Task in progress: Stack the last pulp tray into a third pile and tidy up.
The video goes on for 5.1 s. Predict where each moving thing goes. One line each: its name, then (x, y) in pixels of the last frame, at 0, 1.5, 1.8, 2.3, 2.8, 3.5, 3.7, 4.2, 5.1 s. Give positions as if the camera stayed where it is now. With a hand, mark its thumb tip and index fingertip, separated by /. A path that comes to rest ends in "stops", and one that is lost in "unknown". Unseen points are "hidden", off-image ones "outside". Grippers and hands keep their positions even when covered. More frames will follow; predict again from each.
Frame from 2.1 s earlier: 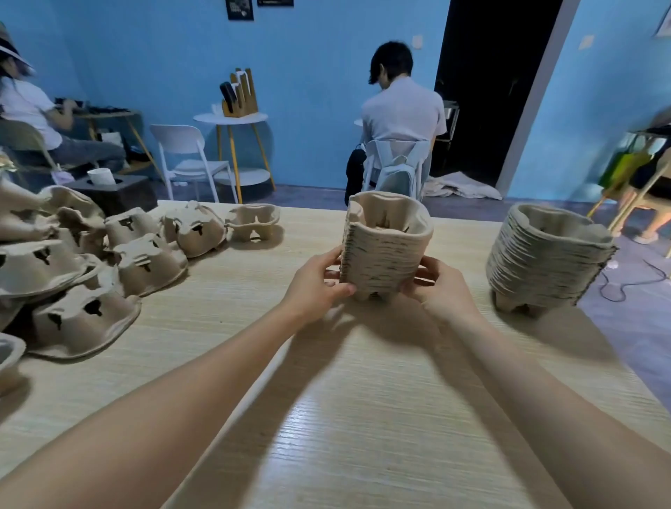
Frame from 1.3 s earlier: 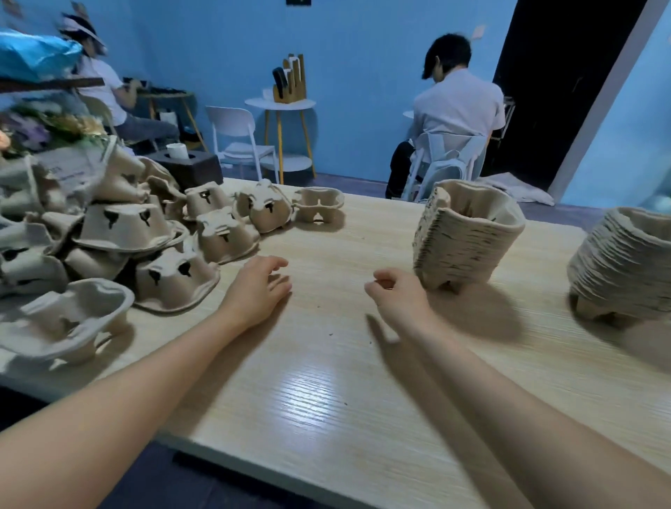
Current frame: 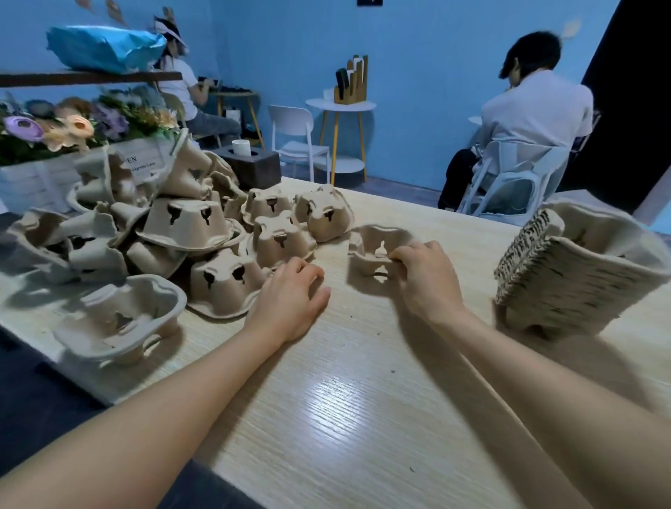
brown pulp cup tray: (379, 250) (382, 307) (383, 306) (393, 311) (385, 308) (384, 316) (387, 328) (385, 330) (386, 313)
brown pulp cup tray: (281, 239) (292, 254) (319, 233) (349, 304) (327, 282) (386, 262) (397, 291) (387, 304) (387, 289)
brown pulp cup tray: hidden hidden hidden (257, 234) (257, 234) (257, 234) (257, 234) (257, 234) (311, 238)
left hand: (329, 283)/(322, 273) (300, 246)/(277, 220) (318, 234)/(299, 200) (386, 290)/(360, 254) (345, 251)/(338, 239) (345, 247)/(342, 253) (358, 280)/(353, 278) (355, 288)/(339, 295) (308, 219)/(287, 217)
right hand: (397, 255)/(388, 254) (428, 294)/(427, 299) (426, 296)/(424, 311) (422, 299)/(427, 313) (429, 305)/(431, 318) (430, 309)/(428, 320) (440, 321)/(429, 325) (424, 308)/(423, 329) (425, 296)/(422, 307)

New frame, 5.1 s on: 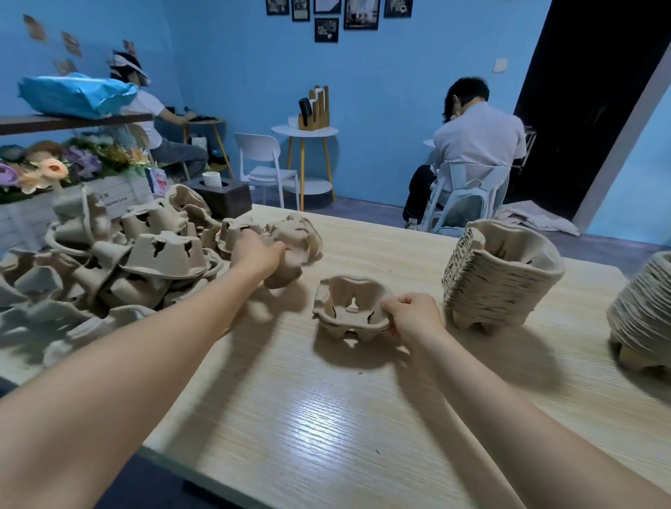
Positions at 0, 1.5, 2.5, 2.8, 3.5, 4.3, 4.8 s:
brown pulp cup tray: (352, 323) (362, 343) (360, 347) (360, 328) (350, 303) (356, 326) (348, 336)
brown pulp cup tray: (352, 302) (362, 320) hidden hidden hidden hidden hidden
brown pulp cup tray: (281, 264) (276, 309) (379, 379) (371, 322) (359, 249) (345, 307) (343, 328)
brown pulp cup tray: (300, 235) (300, 235) (300, 235) (300, 235) (306, 237) (291, 286) (283, 308)
left hand: (279, 245)/(260, 244) (253, 249)/(261, 252) (326, 305)/(320, 310) (310, 262)/(301, 264) (304, 242)/(285, 222) (290, 306)/(274, 266) (294, 261)/(271, 278)
right hand: (385, 306)/(382, 316) (393, 322)/(393, 341) (389, 316)/(387, 333) (388, 304)/(388, 314) (377, 283)/(375, 286) (385, 305)/(382, 312) (378, 309)/(374, 320)

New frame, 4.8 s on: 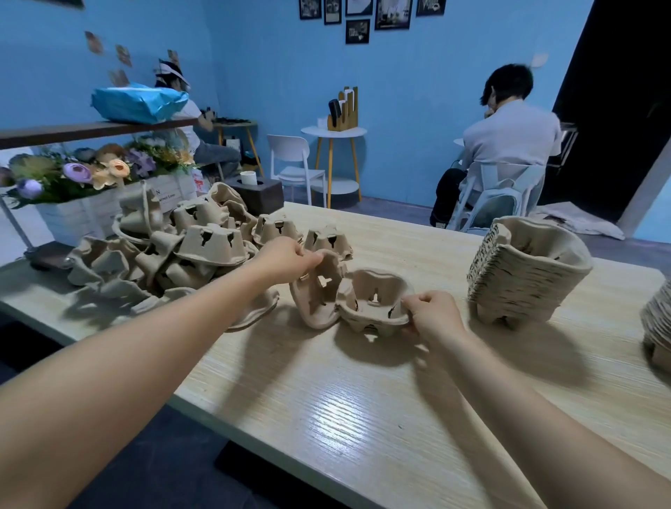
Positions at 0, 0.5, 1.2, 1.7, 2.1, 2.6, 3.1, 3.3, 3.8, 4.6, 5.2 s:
brown pulp cup tray: (373, 324) (383, 326) (386, 325) (381, 327) (383, 325) (382, 314) (383, 314) (386, 312) (374, 331) (376, 337) (377, 338)
brown pulp cup tray: (318, 290) (322, 294) (349, 240) (384, 288) (384, 295) (384, 286) (384, 286) (387, 286) (376, 303) (376, 307) (378, 310)
brown pulp cup tray: (327, 241) (327, 241) (327, 241) (327, 241) (327, 241) (334, 244) (334, 244) (332, 248) (337, 287) (330, 281) (349, 258)
left hand: (325, 253)/(304, 268) (325, 281)/(355, 250) (322, 227)/(325, 231) (353, 282)/(350, 278) (355, 273)/(342, 276) (324, 238)/(312, 225) (324, 242)/(316, 232) (318, 242)/(320, 245) (327, 275)/(321, 282) (300, 269)/(296, 286) (306, 248)/(312, 262)
right hand: (403, 300)/(399, 310) (412, 303)/(411, 315) (414, 304)/(411, 315) (429, 300)/(426, 309) (409, 303)/(413, 310) (413, 284)/(409, 290) (414, 287)/(408, 293) (416, 289)/(409, 298) (406, 311)/(409, 325) (407, 318)/(412, 330) (407, 320)/(411, 330)

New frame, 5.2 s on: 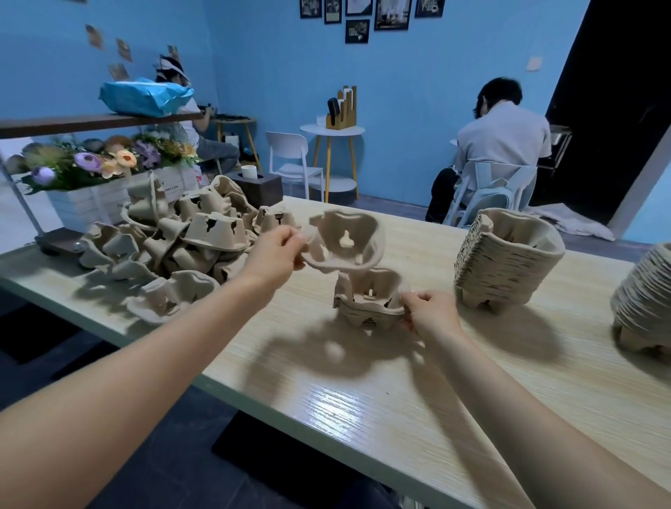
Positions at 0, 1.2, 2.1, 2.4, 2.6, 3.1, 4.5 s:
brown pulp cup tray: (369, 318) (353, 317) (382, 320) (381, 321) (380, 322) (380, 321) (348, 323)
brown pulp cup tray: (344, 240) (352, 288) (382, 290) (381, 291) (380, 292) (380, 291) hidden
brown pulp cup tray: (232, 269) (245, 282) (326, 280) (292, 280) (291, 278) (285, 285) (349, 291)
left hand: (305, 233)/(310, 246) (250, 272)/(223, 255) (314, 269)/(311, 281) (274, 280)/(275, 261) (264, 253)/(281, 259) (265, 246)/(266, 263) (323, 284)/(313, 286)
right hand: (397, 302)/(400, 310) (383, 294)/(384, 305) (417, 301)/(421, 312) (416, 302)/(421, 313) (416, 302)/(420, 314) (414, 299)/(420, 312) (386, 296)/(379, 305)

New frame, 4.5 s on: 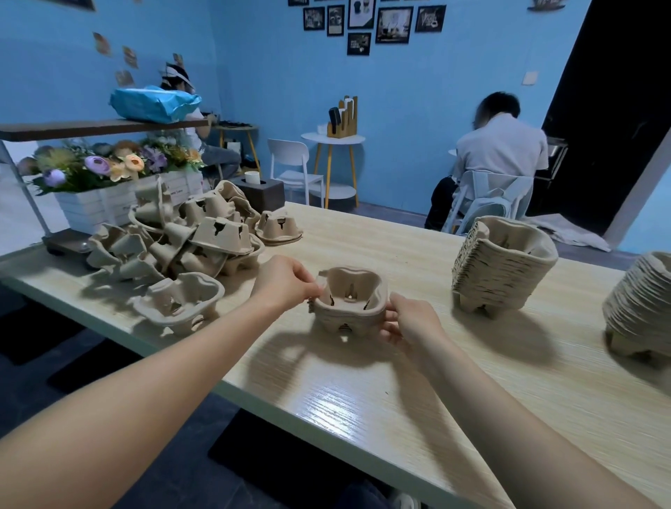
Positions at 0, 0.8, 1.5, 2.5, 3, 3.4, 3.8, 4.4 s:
brown pulp cup tray: (348, 324) (302, 324) (318, 322) (318, 318) (320, 313) (315, 277) (309, 277) (297, 296)
brown pulp cup tray: (350, 292) (303, 292) (318, 291) hidden hidden hidden hidden hidden
brown pulp cup tray: (178, 301) (171, 295) (230, 305) (305, 281) (308, 282) (298, 230) (296, 217) (255, 253)
left hand: (324, 286)/(315, 288) (215, 302)/(207, 301) (228, 272)/(216, 264) (294, 268)/(291, 271) (294, 271)/(292, 295) (289, 245)/(294, 250) (275, 242)/(276, 238) (215, 246)/(222, 238)
right hand: (385, 299)/(379, 308) (331, 296)/(331, 311) (346, 295)/(349, 310) (350, 305)/(356, 314) (341, 291)/(343, 304) (333, 259)/(339, 269) (330, 260)/(326, 269) (323, 280)/(322, 289)

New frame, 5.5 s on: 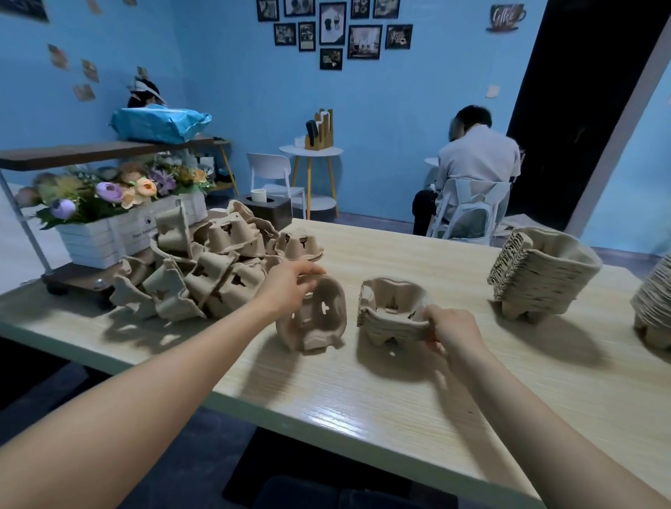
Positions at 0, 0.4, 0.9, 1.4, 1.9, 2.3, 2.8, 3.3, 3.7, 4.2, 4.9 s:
brown pulp cup tray: (393, 333) (392, 333) (389, 332) (361, 329) (363, 332) (356, 333) (338, 324) (352, 325) (384, 329) stops
brown pulp cup tray: (312, 313) (310, 302) (304, 285) (353, 269) (363, 297) (357, 302) (338, 294) (353, 294) (385, 298) stops
brown pulp cup tray: (242, 285) (242, 285) (242, 285) (242, 285) (242, 285) (242, 285) (235, 289) (245, 268) (301, 268) (306, 294) (311, 299)
left hand: (313, 281)/(324, 274) (302, 297)/(287, 265) (282, 289)/(268, 274) (324, 245)/(335, 230) (340, 266)/(354, 263) (340, 272)/(346, 274) (269, 303)/(259, 284) (260, 255)/(251, 253) (274, 247)/(268, 263) (299, 295)/(281, 250) (298, 297)/(283, 278)
right hand: (423, 313)/(422, 322) (421, 312)/(423, 320) (419, 312)/(422, 322) (388, 303)/(386, 318) (395, 301)/(387, 311) (381, 305)/(379, 316) (360, 302)/(366, 316) (374, 303)/(380, 317) (408, 309)/(412, 324) stops

